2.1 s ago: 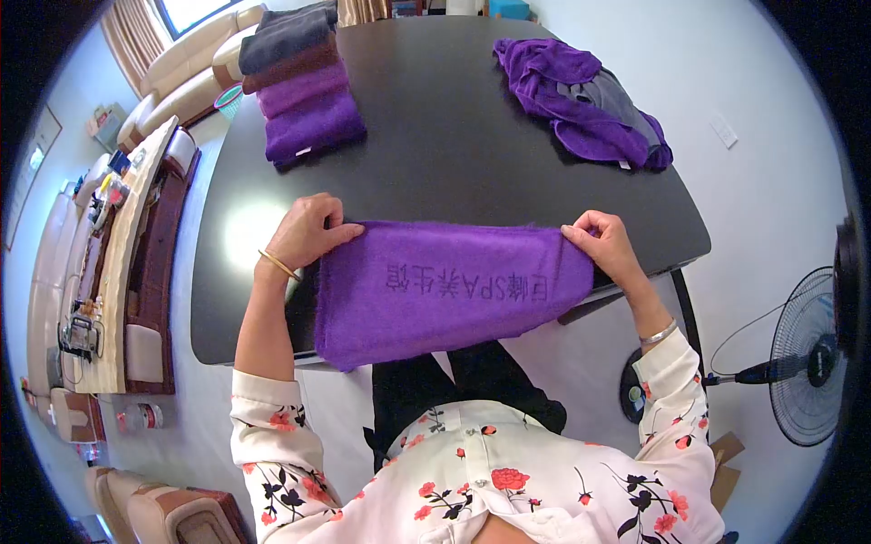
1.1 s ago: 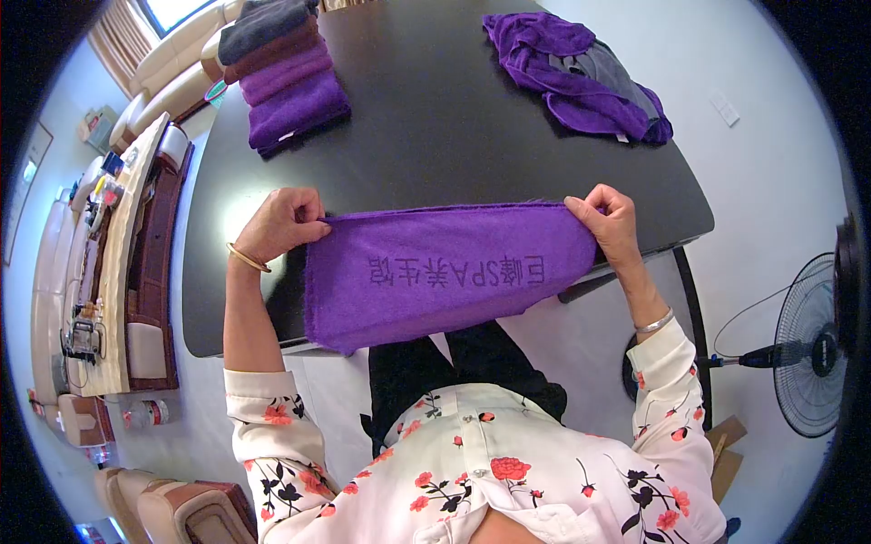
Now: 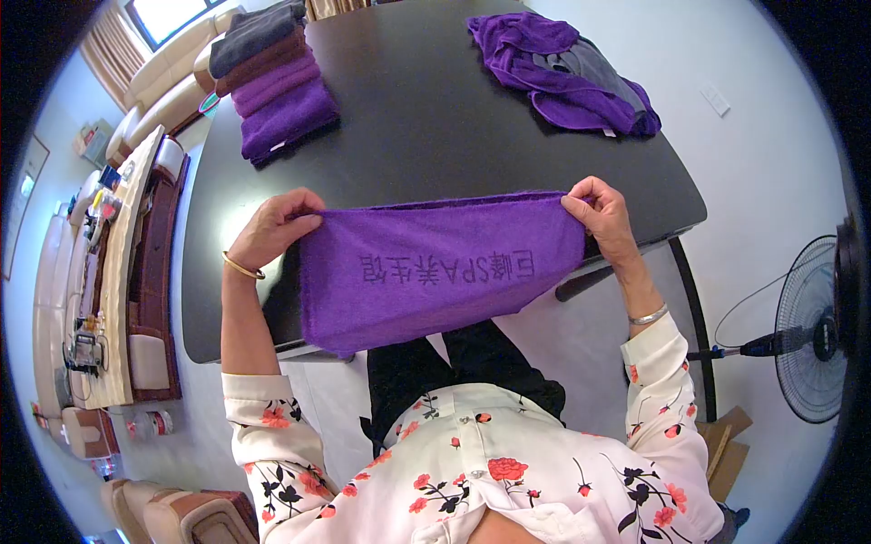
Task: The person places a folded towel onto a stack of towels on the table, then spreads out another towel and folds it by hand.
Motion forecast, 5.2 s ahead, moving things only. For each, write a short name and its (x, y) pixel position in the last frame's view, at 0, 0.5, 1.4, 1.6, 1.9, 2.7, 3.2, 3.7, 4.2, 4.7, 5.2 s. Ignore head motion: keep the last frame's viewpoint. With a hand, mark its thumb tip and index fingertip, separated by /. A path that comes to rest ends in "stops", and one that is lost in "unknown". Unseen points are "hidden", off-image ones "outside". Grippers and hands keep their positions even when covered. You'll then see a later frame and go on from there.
purple towel with printed text: (438, 268) (438, 267) (501, 233) (544, 197) (506, 165) (407, 161) (428, 232) (432, 205) (429, 199) (427, 194) (430, 190)
left hand: (318, 223)/(318, 218) (317, 219)/(318, 216) (164, 147)/(172, 129) (104, 136)/(114, 107) (126, 109)/(141, 90) (248, 275)/(244, 265) (279, 334)/(264, 324) (299, 165)/(301, 167) (302, 165)/(303, 165) (308, 169)/(299, 158) (313, 181)/(312, 168)
right hand: (563, 202)/(570, 203) (564, 197)/(570, 198) (703, 196)/(698, 175) (765, 156)/(755, 140) (740, 101)/(718, 101) (582, 206)/(578, 185) (603, 246)/(603, 242) (538, 124)/(537, 137) (524, 125)/(528, 140) (525, 140)/(528, 133) (529, 130)/(535, 122)

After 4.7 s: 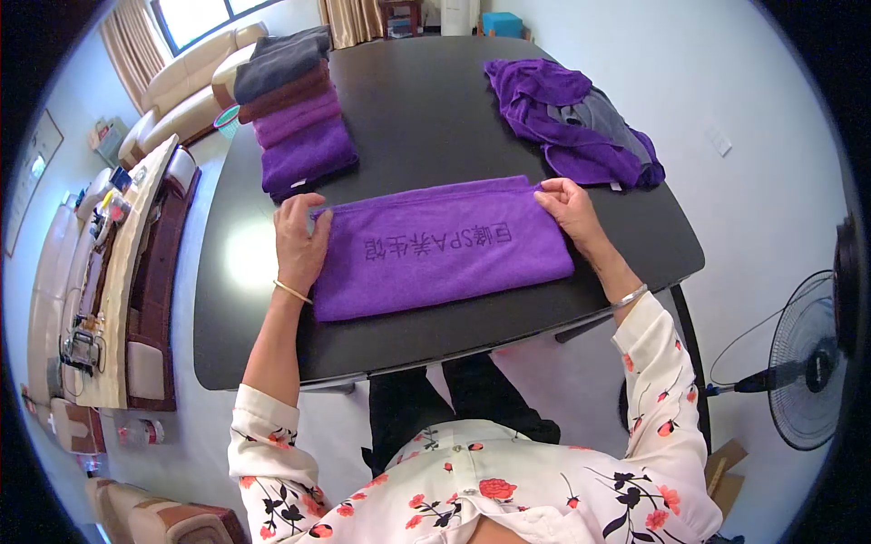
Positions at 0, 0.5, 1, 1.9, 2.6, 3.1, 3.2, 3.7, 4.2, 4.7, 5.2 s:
purple towel with printed text: (441, 246) (444, 241) (439, 244) (461, 247) (464, 261) (466, 270) (469, 276) (481, 295) (481, 282) stops
left hand: (328, 213)/(319, 201) (331, 224)/(330, 210) (330, 224)/(328, 210) (331, 228)/(329, 212) (400, 322)/(402, 265) (418, 369)/(440, 325) (424, 370)/(443, 331) (432, 377)/(431, 355) (421, 330)/(409, 298) (401, 325)/(398, 302) (444, 379)/(435, 306)
right hand: (536, 196)/(540, 187) (541, 185)/(547, 176) (513, 271)/(511, 224) (526, 345)/(522, 301) (546, 341)/(533, 310) (547, 345)/(538, 327) (544, 351)/(538, 336) (543, 340)/(545, 318) (527, 288)/(519, 257) (525, 273)/(524, 255) (519, 360)/(510, 312)

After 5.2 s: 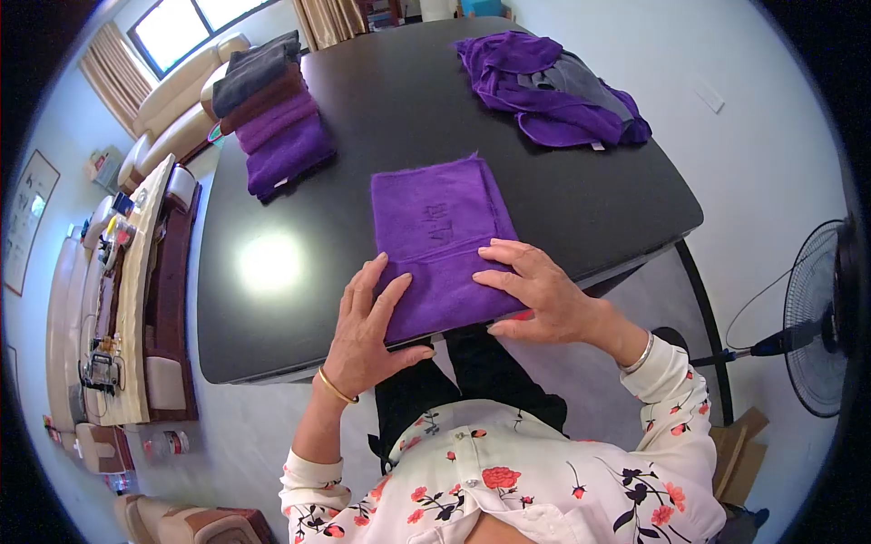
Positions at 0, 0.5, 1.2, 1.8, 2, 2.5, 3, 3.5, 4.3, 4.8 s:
purple towel with printed text: (446, 248) (447, 250) (452, 278) (453, 280) (448, 284) (440, 251) (437, 250) (436, 250) (426, 252) (427, 252)
left hand: (426, 352)/(406, 278) (408, 337)/(402, 296) (392, 355)/(405, 324) (397, 349)/(396, 319) (404, 353)/(394, 324) (388, 277)/(354, 237) (383, 274)/(355, 236) (386, 262)/(362, 230) (383, 267)/(366, 240) (385, 268)/(367, 243)
right hand: (498, 327)/(481, 277) (513, 313)/(496, 283) (521, 339)/(500, 320) (516, 332)/(502, 307) (520, 328)/(513, 299) (507, 243)/(514, 214) (501, 241)/(510, 208) (472, 254)/(470, 209) (447, 301)/(427, 235) (446, 301)/(428, 236)

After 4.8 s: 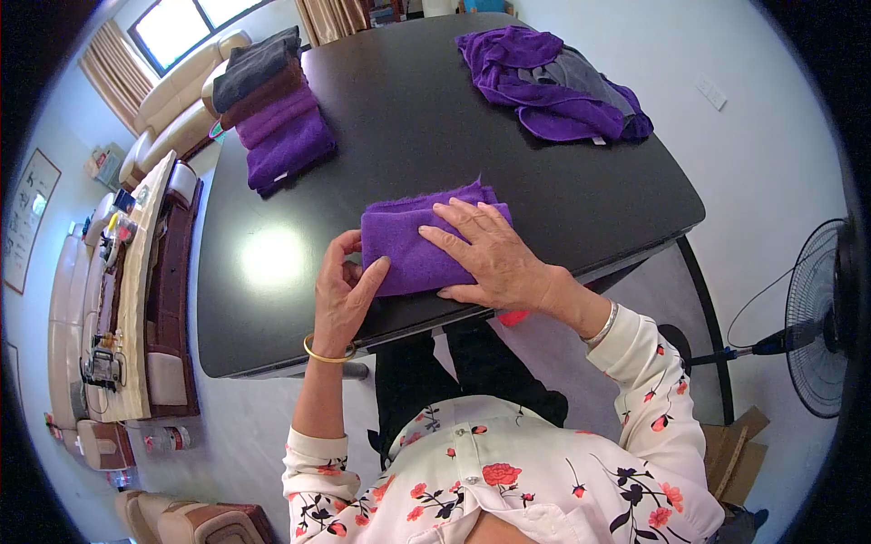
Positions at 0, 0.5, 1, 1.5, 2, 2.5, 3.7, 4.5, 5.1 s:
purple towel with printed text: (426, 245) (426, 246) (427, 246) (427, 245) (432, 204) (434, 262) (457, 223) (471, 213) (464, 215)
left hand: (384, 261)/(366, 235) (384, 261)/(368, 239) (387, 261)/(369, 239) (385, 263)/(369, 240) (382, 261)/(366, 238) (385, 269)/(358, 232) (399, 141)/(395, 125) (411, 213)/(404, 194) (387, 200)/(394, 199)

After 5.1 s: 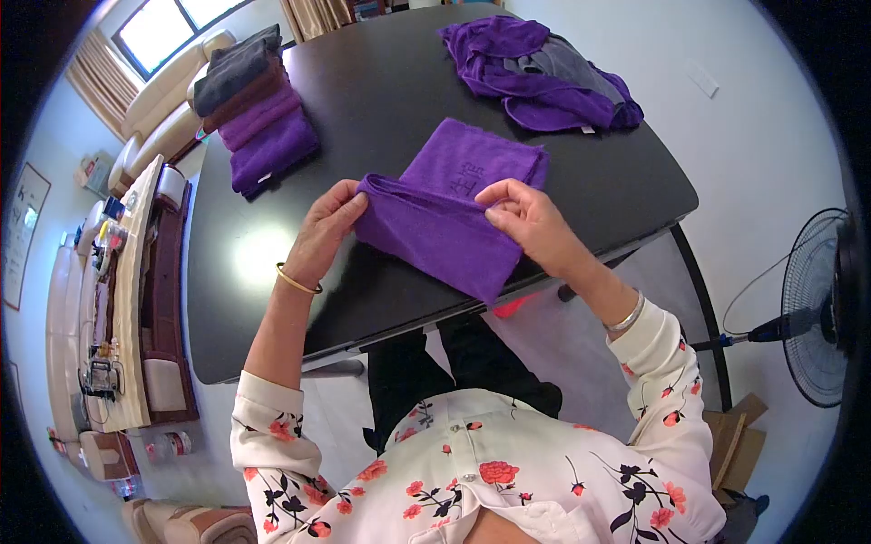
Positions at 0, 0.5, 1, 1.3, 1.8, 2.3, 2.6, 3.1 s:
purple towel with printed text: (449, 211) (456, 212) (458, 208) (456, 209) (451, 224) (452, 226) (451, 220) (450, 247)
left hand: (370, 199)/(377, 198) (396, 215)/(397, 196) (398, 203)/(388, 181) (388, 224)/(377, 206) (375, 231)/(370, 216) (380, 243)/(376, 214) (384, 271)/(371, 213) (374, 310)/(377, 269)
right hand: (486, 215)/(479, 206) (488, 228)/(480, 215) (488, 243)/(487, 217) (483, 248)/(486, 229) (499, 235)/(498, 236) (505, 240)/(505, 226) (501, 296)/(499, 244) (510, 311)/(492, 283)

